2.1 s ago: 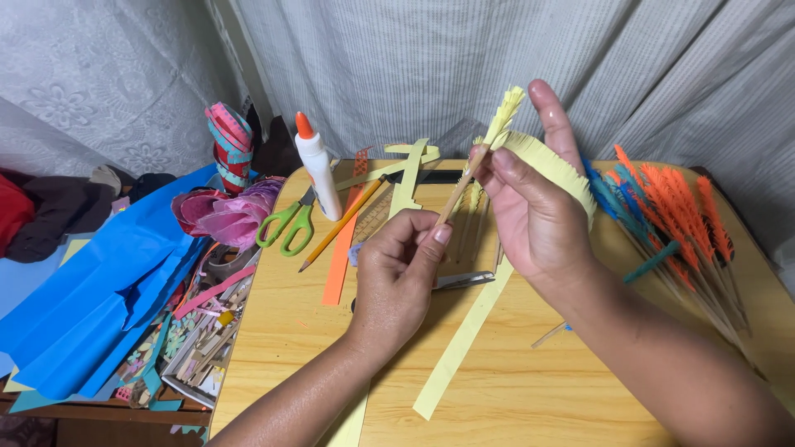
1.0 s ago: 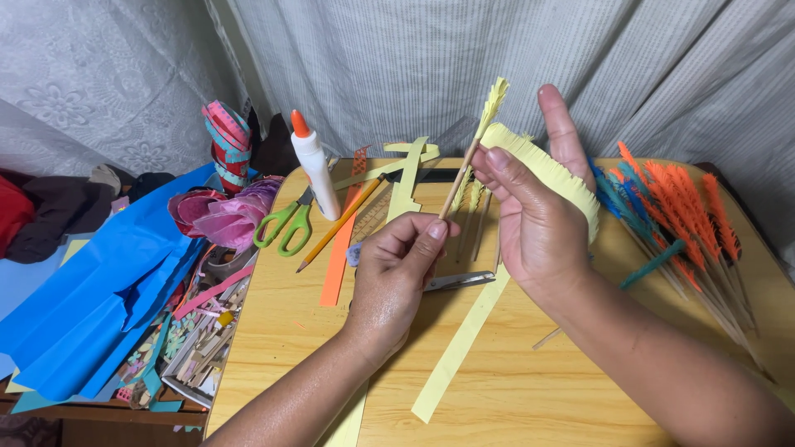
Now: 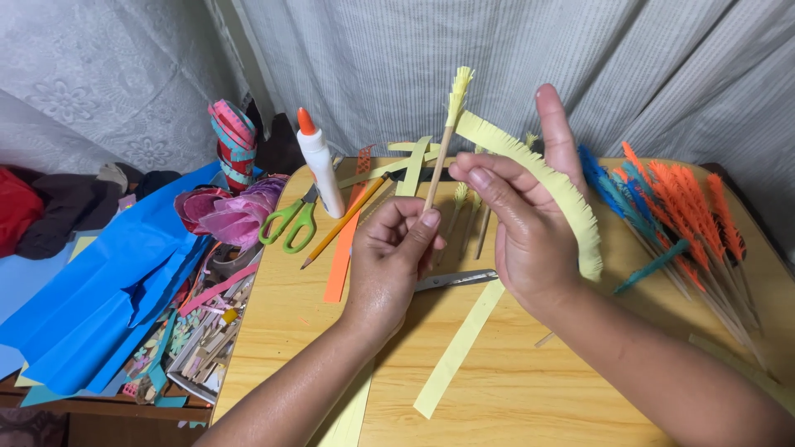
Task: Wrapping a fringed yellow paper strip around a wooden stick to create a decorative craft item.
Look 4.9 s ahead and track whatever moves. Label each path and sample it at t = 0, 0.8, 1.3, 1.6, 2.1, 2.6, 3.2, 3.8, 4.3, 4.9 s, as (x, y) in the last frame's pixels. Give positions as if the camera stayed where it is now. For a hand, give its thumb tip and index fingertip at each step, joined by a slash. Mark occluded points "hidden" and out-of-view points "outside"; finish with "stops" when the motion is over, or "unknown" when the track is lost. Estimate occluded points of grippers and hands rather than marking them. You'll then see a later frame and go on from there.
wooden stick with yellow fringed tip: (435, 184) (424, 175) (426, 177) (423, 182) (422, 175) (425, 167) (455, 185) (465, 210) stops
fringed yellow paper strip: (549, 178) (463, 142) (467, 160) (448, 212) (443, 207) (446, 203) (521, 168) (530, 170) (535, 180) (512, 182)
left hand: (434, 213)/(432, 218) (422, 204)/(426, 205) (425, 207)/(427, 216) (426, 208)/(428, 217) (422, 204)/(424, 213) (420, 202)/(425, 210) (438, 216)/(458, 222) (462, 238)/(480, 231) stops
right hand: (476, 173)/(548, 97) (446, 248)/(422, 217) (493, 197)/(447, 128) (453, 194)/(437, 146) (513, 175)/(538, 75) (507, 155)/(525, 73) (572, 87)/(560, 147) (529, 105)/(515, 121) (541, 94)/(524, 126) (549, 132)/(569, 126)

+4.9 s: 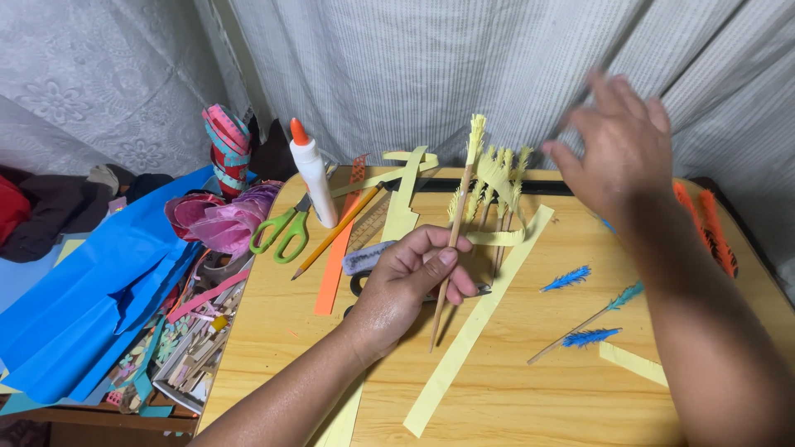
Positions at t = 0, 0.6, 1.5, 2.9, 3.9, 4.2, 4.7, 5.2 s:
wooden stick with yellow fringed tip: (456, 226) (460, 222) (458, 221) (461, 217) (453, 212) (462, 217) (469, 223) (475, 233)
fringed yellow paper strip: (507, 196) (514, 200) (500, 171) (512, 193) (501, 175) (507, 186) (510, 216) (486, 240)
left hand: (453, 253)/(470, 249) (455, 251)/(474, 246) (449, 248)/(472, 244) (458, 251)/(468, 244) (453, 249)/(452, 248) (460, 259)/(467, 256) (458, 260)/(474, 264) (459, 265)/(480, 275)
right hand: (544, 146)/(565, 140) (489, 168)/(480, 154) (493, 172)/(489, 153) (478, 159)/(479, 155) (534, 166)/(495, 153) (516, 164)/(491, 161) (507, 174)/(505, 167) (499, 186)/(482, 175)

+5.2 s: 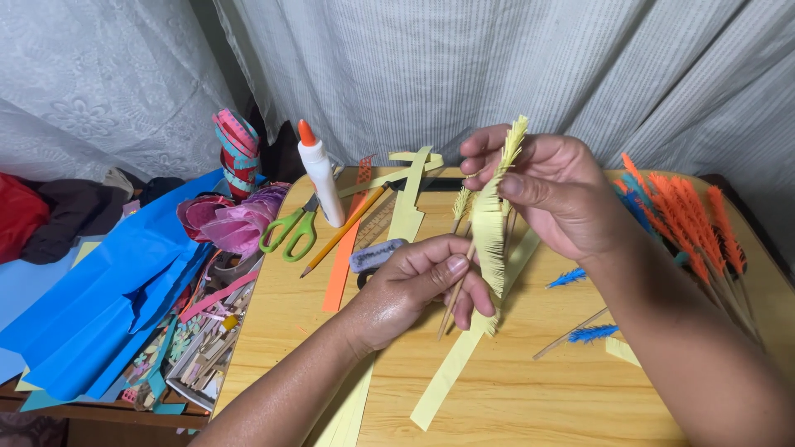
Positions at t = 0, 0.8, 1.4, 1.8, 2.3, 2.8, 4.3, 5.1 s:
wooden stick with yellow fringed tip: (478, 230) (480, 222) (490, 206) (486, 209) (489, 213) (482, 215) (471, 212) (464, 226)
fringed yellow paper strip: (489, 236) (505, 233) (476, 246) (466, 242) (452, 231) (453, 245) (456, 245) (483, 248)
left hand: (463, 261)/(485, 271) (469, 263)/(479, 254) (467, 262)/(476, 255) (460, 252)/(472, 259) (461, 255)/(494, 258) (459, 253)/(457, 253) (456, 248)/(469, 235) (460, 251)/(468, 230)
right hand: (501, 183)/(484, 173) (510, 180)/(484, 166) (505, 202)/(486, 194) (499, 204)/(463, 174) (498, 200)/(469, 183) (489, 195)/(469, 193) (488, 195)/(469, 186) (497, 197)/(470, 171)

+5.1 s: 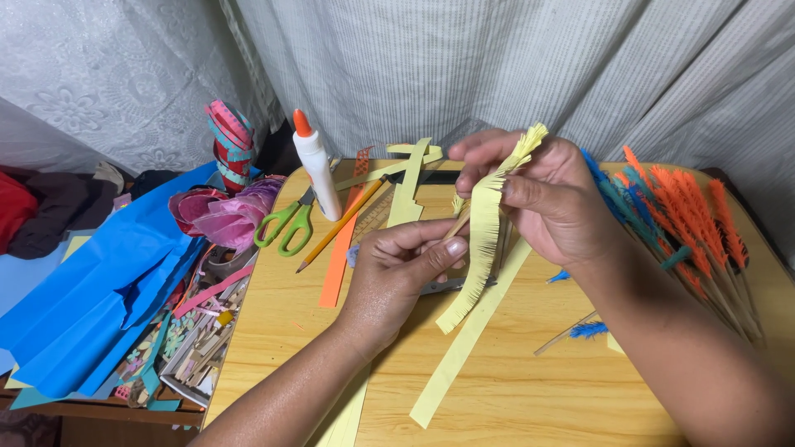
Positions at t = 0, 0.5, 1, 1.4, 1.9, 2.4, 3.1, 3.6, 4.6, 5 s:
wooden stick with yellow fringed tip: (465, 220) (468, 219) (466, 217) (464, 220) (460, 220) (462, 224) (476, 219) (475, 220) (472, 203) (473, 201)
fringed yellow paper strip: (484, 242) (499, 242) (489, 243) (487, 244) (479, 243) (479, 243) (504, 235) (508, 239) (459, 238) (458, 238)
left hand: (461, 245)/(469, 223) (464, 250)/(472, 229) (455, 241)/(466, 220) (456, 243)/(464, 222) (456, 245)/(459, 218) (460, 250)/(461, 229) (462, 252)/(471, 232) (462, 251)/(467, 233) (456, 247)/(452, 230) (454, 246)/(446, 225)
right hand: (500, 189)/(471, 163) (513, 189)/(492, 178) (505, 183)/(485, 172) (506, 184)/(486, 171) (497, 182)/(493, 153) (498, 183)/(488, 167) (511, 175)/(490, 170) (511, 188)/(490, 180) (487, 178)/(483, 175) (481, 177)/(478, 170)

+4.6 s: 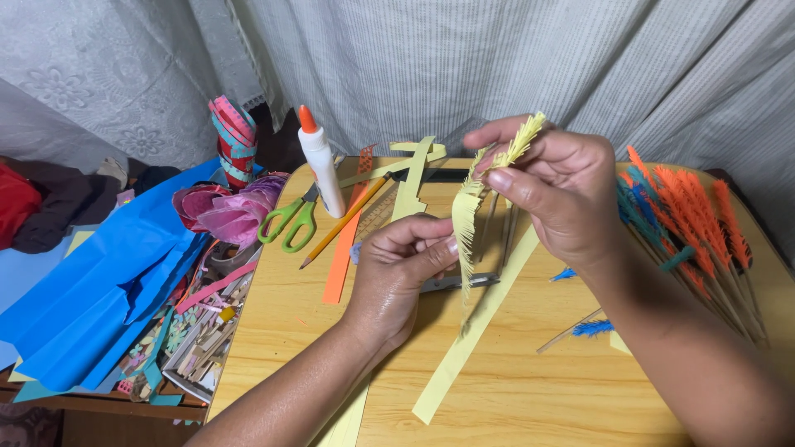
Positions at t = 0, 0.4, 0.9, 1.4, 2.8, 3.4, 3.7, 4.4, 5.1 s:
fringed yellow paper strip: (463, 236) (462, 236) (462, 231) (464, 218) (450, 233) (452, 240) (453, 234) stops
right hand: (492, 176)/(488, 172) (486, 175)/(483, 168) (483, 173)/(483, 168) (493, 164)/(490, 161) (488, 169)/(487, 170) (493, 160)/(486, 147) (490, 167)/(483, 155) (490, 171)/(481, 159) (487, 168)/(481, 150)

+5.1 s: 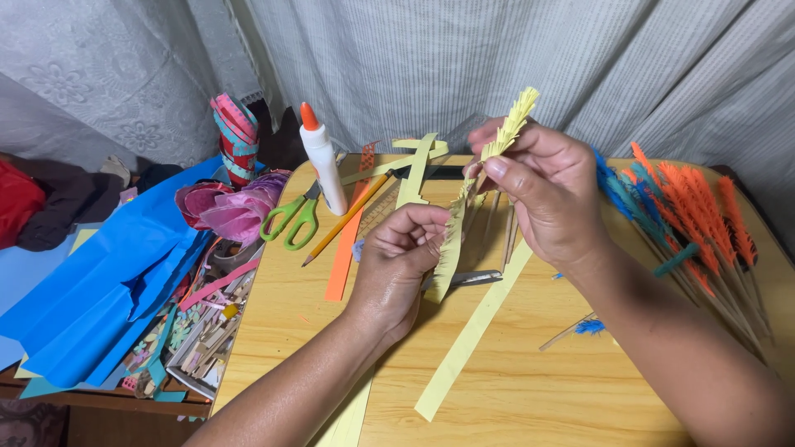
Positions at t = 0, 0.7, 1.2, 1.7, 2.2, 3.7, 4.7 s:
wooden stick with yellow fringed tip: (478, 184) (468, 221) (464, 225) (453, 243) (447, 247) (432, 237) (431, 234)
fringed yellow paper strip: (453, 227) (426, 211) (407, 207) (404, 215) (399, 214) (382, 202) (382, 198)
left hand: (453, 235)/(448, 221) (447, 219)/(438, 225) (426, 213)/(424, 213) (436, 210)/(433, 207) (430, 207)/(432, 212) (414, 190)/(411, 193) (409, 196)/(389, 164)
right hand: (489, 165)/(483, 147) (476, 180)/(469, 178) (477, 184)/(463, 180) (451, 201)/(433, 183) (444, 209)/(425, 193) (425, 229)/(428, 191) (429, 222)/(430, 178)

